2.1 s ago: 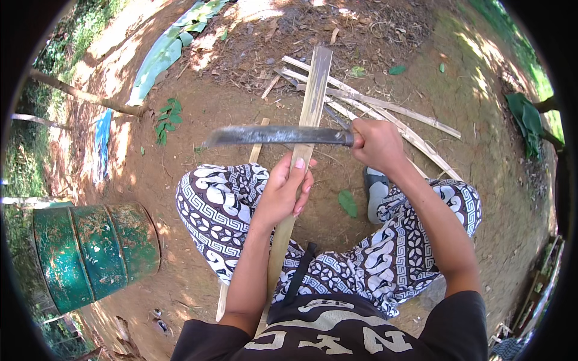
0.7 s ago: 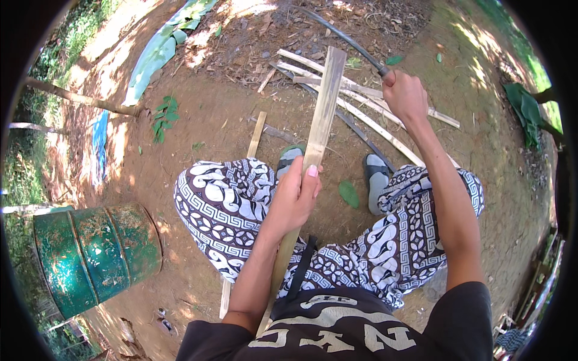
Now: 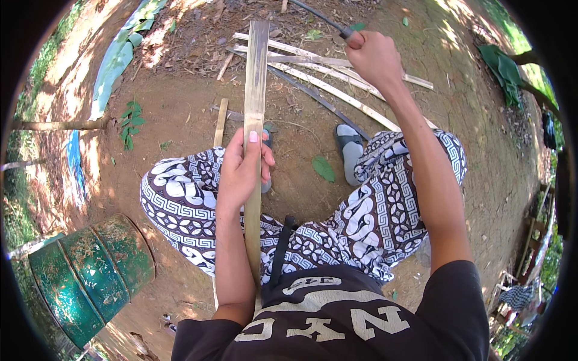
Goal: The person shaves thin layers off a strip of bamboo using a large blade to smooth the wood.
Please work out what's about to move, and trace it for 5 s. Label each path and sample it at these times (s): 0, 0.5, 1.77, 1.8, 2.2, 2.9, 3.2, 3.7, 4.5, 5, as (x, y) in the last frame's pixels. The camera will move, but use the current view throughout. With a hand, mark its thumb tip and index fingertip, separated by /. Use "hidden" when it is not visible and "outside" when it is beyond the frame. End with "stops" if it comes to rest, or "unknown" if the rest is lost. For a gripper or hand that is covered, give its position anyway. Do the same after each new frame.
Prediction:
bamboo strip: (253, 171) (248, 164) (254, 179) (255, 178) (251, 170) (238, 182) (231, 183) (226, 182) (236, 183) (239, 177)
machete: (323, 16) (236, 106) (240, 98) (242, 106) outside (203, 113) (194, 119) (196, 107) (242, 43) (274, 43)
left hand: (254, 131)/(266, 137) (261, 132)/(264, 134) (272, 142)/(274, 137) (273, 142)/(275, 137) (264, 132)/(265, 120) (236, 131)/(244, 137) (228, 139)/(237, 134) (218, 140)/(228, 134) (240, 141)/(249, 142) (236, 134)/(251, 138)
right hand: (355, 44)/(357, 48) (306, 96)/(310, 93) (316, 77)/(322, 80) (317, 76)/(322, 78) (328, 43)/(340, 49) (265, 87)/(272, 86) (255, 89)/(260, 86) (251, 71)/(254, 68) (294, 45)/(298, 49) (305, 68)/(318, 69)

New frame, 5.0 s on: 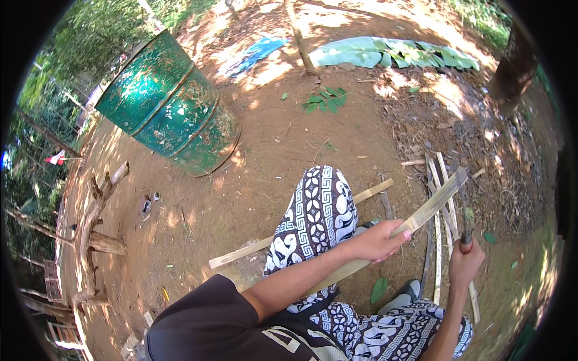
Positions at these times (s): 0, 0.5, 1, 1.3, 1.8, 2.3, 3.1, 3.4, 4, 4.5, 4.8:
bamboo strip: (377, 248) (376, 253) (381, 257) (382, 256) (384, 262) (385, 257) (378, 259) (381, 262) (379, 260) stops
machete: (466, 212) (414, 194) (454, 192) (428, 208) (475, 187) (435, 197) (419, 211) (453, 201) (413, 217) (425, 208) (410, 218)
left hand: (410, 233)/(407, 241) (411, 238)/(406, 241) (414, 244)/(408, 245) (415, 243)/(409, 246) (418, 248)/(412, 251) (416, 246)/(412, 247) (410, 250)/(404, 256) (412, 253)/(406, 259) (410, 251)/(405, 257) (412, 246)/(407, 253) (413, 246)/(408, 251)
right hand: (460, 242)/(463, 251) (451, 226)/(454, 227) (462, 235)/(465, 238) (461, 242)/(464, 244) (477, 232)/(478, 238) (451, 249)/(452, 250) (440, 255)/(443, 258) (460, 251)/(462, 253) (449, 252)/(450, 254) (447, 255)/(450, 257) (443, 255)/(447, 256)

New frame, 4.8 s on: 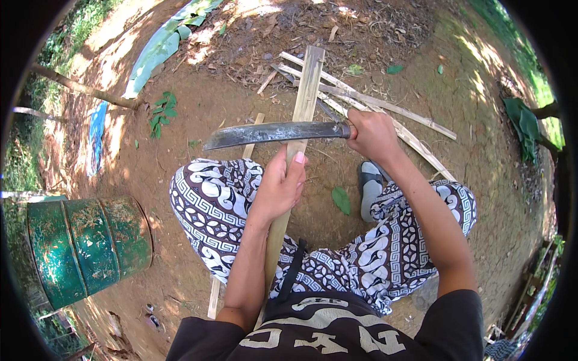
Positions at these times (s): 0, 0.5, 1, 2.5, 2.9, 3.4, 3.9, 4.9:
bamboo strip: (284, 193) (290, 199) (285, 197) (294, 211) (284, 197) (292, 192) (291, 195) (291, 198)
machete: (287, 131) (373, 38) (276, 146) (386, 48) (329, 85) (293, 122) (290, 121) (289, 144)
left hand: (304, 155)/(308, 162) (310, 167)/(314, 173) (303, 161)/(308, 171) (310, 171)/(315, 185) (301, 154)/(312, 155) (313, 169)/(314, 163) (309, 162)/(317, 168) (307, 161)/(316, 170)
right hand: (352, 127)/(358, 124) (399, 78)/(402, 84) (344, 140)/(350, 139) (407, 91)/(410, 95) (384, 120)/(390, 122) (355, 151)/(357, 153) (354, 155)/(359, 154) (354, 138)/(360, 136)

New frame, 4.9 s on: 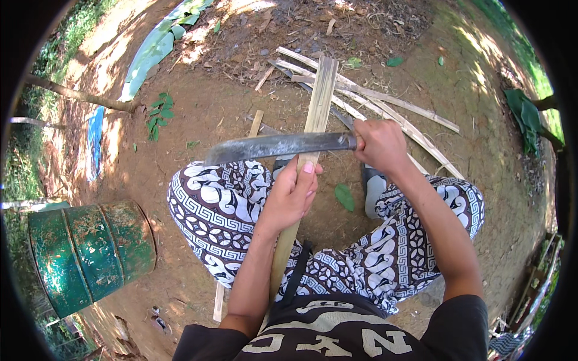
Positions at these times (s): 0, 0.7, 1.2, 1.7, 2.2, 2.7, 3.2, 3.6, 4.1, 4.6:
bamboo strip: (294, 200) (303, 215) (298, 201) (295, 206) (293, 216) stops
machete: (291, 143) (386, 33) (296, 104) (289, 135) (277, 165) (288, 138) (281, 129) (283, 136) (286, 111) (284, 106)
left hand: (310, 162)/(320, 171) (318, 176)/(326, 185) (316, 153)/(331, 151) (317, 149)/(328, 151) (319, 168)/(325, 177) (316, 163)/(320, 168) stops
right hand: (359, 135)/(365, 133) (412, 79)/(414, 84) (375, 121)/(381, 120) (366, 138)/(373, 136) (349, 158)/(354, 153) (354, 134)/(360, 130) (355, 137)/(359, 134) (359, 127)/(364, 126) (360, 122)/(365, 122) (358, 122)/(364, 122)

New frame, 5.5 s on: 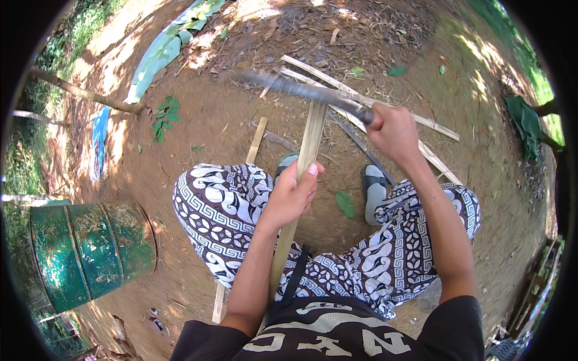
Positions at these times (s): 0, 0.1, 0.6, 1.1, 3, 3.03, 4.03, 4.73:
bamboo strip: (292, 215) (290, 218) (289, 219) (288, 221) (279, 220) (278, 219) (293, 214) (293, 215)
machete: (312, 93) (288, 132) (362, 54) (277, 157) (408, 34) (402, 32) (280, 179) (280, 176)
left hand: (316, 167)/(322, 172) (315, 169)/(321, 174) (319, 172)/(322, 178) (313, 170)/(317, 174) (307, 169)/(313, 171) (304, 167)/(310, 168) (327, 193)/(323, 170) (327, 189)/(321, 159)
right hand: (373, 120)/(377, 121) (357, 133)/(364, 132) (398, 94)/(398, 100) (346, 153)/(351, 150) (418, 84)/(421, 92) (413, 87)/(417, 96) (352, 184)/(357, 178) (350, 176)/(356, 172)

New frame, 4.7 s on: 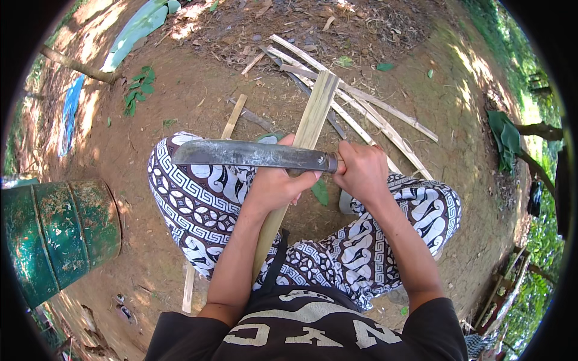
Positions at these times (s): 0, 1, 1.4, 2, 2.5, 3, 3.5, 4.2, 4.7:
machete: (266, 155) (355, 76) (284, 132) (317, 91) (299, 116) (331, 73) (287, 121) (288, 114) (299, 102)
left hand: (320, 174)/(314, 142) (321, 157)/(320, 158) (322, 158)/(315, 157) (318, 154)/(314, 153) (323, 148)/(320, 145) (318, 154)/(310, 155) (317, 156)/(307, 157) (315, 157)/(308, 156) (311, 153)/(302, 153)
right hand: (339, 162)/(346, 159) (387, 131)/(392, 137) (358, 148)/(363, 144) (375, 133)/(382, 135) (368, 127)/(375, 124) (382, 119)/(386, 121) (357, 128)/(363, 126) (362, 135)/(367, 133) (370, 112)/(374, 111)

